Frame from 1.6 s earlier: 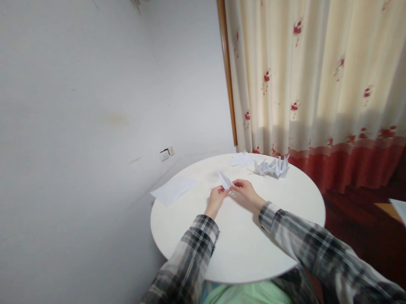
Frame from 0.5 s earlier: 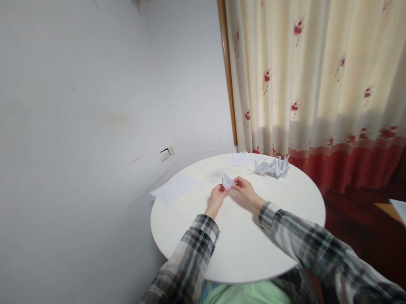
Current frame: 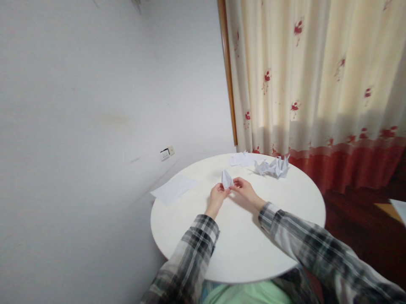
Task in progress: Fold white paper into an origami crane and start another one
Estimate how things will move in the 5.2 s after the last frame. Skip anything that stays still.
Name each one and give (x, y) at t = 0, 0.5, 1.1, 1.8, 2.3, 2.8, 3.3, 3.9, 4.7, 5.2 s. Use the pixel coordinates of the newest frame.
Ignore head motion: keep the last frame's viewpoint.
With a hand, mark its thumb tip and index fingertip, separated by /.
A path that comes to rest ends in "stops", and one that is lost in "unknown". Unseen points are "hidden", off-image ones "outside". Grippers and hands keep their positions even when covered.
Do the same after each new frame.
white folded paper crane: (226, 180) (228, 176) (228, 177) (228, 178) (224, 183) (223, 185) (222, 187) (222, 188) (224, 192) (224, 193)
left hand: (232, 189)/(228, 187) (229, 185)/(229, 188) (228, 184)/(229, 194) (228, 186)/(227, 195) (228, 185)/(228, 196) (230, 185)/(230, 188) (231, 188)/(232, 183) (228, 186)/(230, 184) (223, 182)/(227, 184) (221, 182)/(223, 181)
right hand: (230, 187)/(231, 184) (230, 186)/(232, 185) (230, 185)/(232, 193) (231, 186)/(236, 196) (229, 191)/(238, 200) (228, 190)/(235, 200) (228, 193)/(236, 201) stops

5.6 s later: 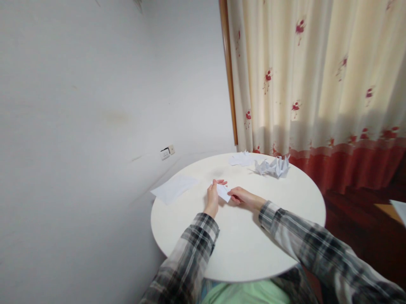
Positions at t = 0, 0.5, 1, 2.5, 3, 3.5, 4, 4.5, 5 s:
white folded paper crane: (223, 192) (226, 187) (220, 184) (221, 187) (224, 191) (224, 191) (224, 191) (223, 190) (225, 179)
left hand: (215, 179)/(223, 181) (228, 183)/(229, 182) (217, 181)/(220, 175) (229, 186)/(230, 180) (226, 184)/(229, 181) (226, 183)/(227, 180) (221, 181)/(224, 180) (215, 179)/(222, 180) (224, 184)/(224, 181)
right hand: (228, 194)/(236, 202) (229, 195)/(233, 198) (228, 187)/(230, 196) (227, 191)/(233, 196) (228, 192)/(234, 196) (229, 192)/(233, 195) (230, 191)/(234, 195) (230, 191)/(236, 195) (231, 185)/(230, 188)

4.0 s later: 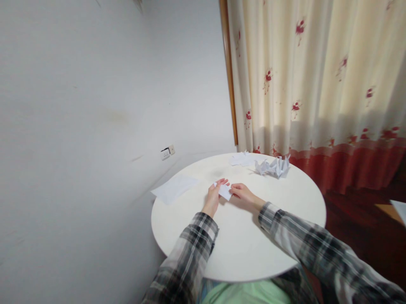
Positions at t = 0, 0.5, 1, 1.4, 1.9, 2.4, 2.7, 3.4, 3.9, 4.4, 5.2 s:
white folded paper crane: (224, 191) (224, 191) (225, 179) (229, 184) (229, 188) stops
left hand: (222, 181)/(224, 180) (215, 179)/(223, 180) (225, 184)/(225, 181) (227, 189)/(226, 185) (226, 189)/(225, 186) (226, 188)/(226, 186) (225, 188)/(225, 186) (226, 187)/(226, 185) (231, 188)/(229, 185) stops
right hand: (230, 191)/(234, 195) (231, 191)/(236, 195) (231, 185)/(231, 188) (235, 183)/(234, 183) (235, 185)/(234, 186) (235, 185)/(235, 186) (236, 185)/(235, 185) (234, 185)/(233, 185) (234, 186)/(233, 182) (234, 188)/(233, 186) (233, 189)/(236, 184)

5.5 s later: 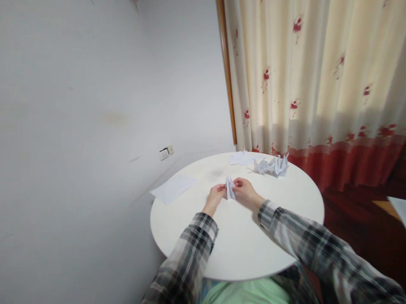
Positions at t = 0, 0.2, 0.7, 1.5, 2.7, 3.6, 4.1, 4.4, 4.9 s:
left hand: (229, 190)/(229, 187) (229, 191)/(229, 188) (228, 187)/(228, 187) (225, 186)/(227, 184) (226, 191)/(226, 191) (226, 192)/(226, 190) (225, 188)/(224, 188) (224, 185)/(224, 184) (224, 183)/(223, 182)
right hand: (231, 189)/(233, 186) (232, 189)/(232, 186) (231, 187)/(231, 186) (232, 185)/(232, 184) (232, 190)/(232, 191) (234, 191)/(234, 191) (234, 188)/(234, 188) (234, 184)/(235, 183) (235, 181)/(235, 180)

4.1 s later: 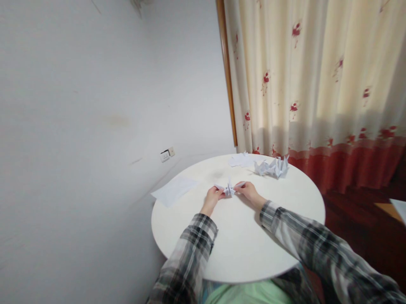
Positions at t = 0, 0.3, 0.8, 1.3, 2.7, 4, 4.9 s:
white folded paper crane: (229, 191) (229, 187) (230, 183) (228, 182) (234, 189) (235, 192) (235, 194)
right hand: (234, 188)/(235, 189) (234, 184)/(235, 184) (236, 181)/(235, 180) (236, 182)/(235, 181) (234, 183)/(234, 181) (232, 186)/(231, 185) (232, 188)/(232, 186)

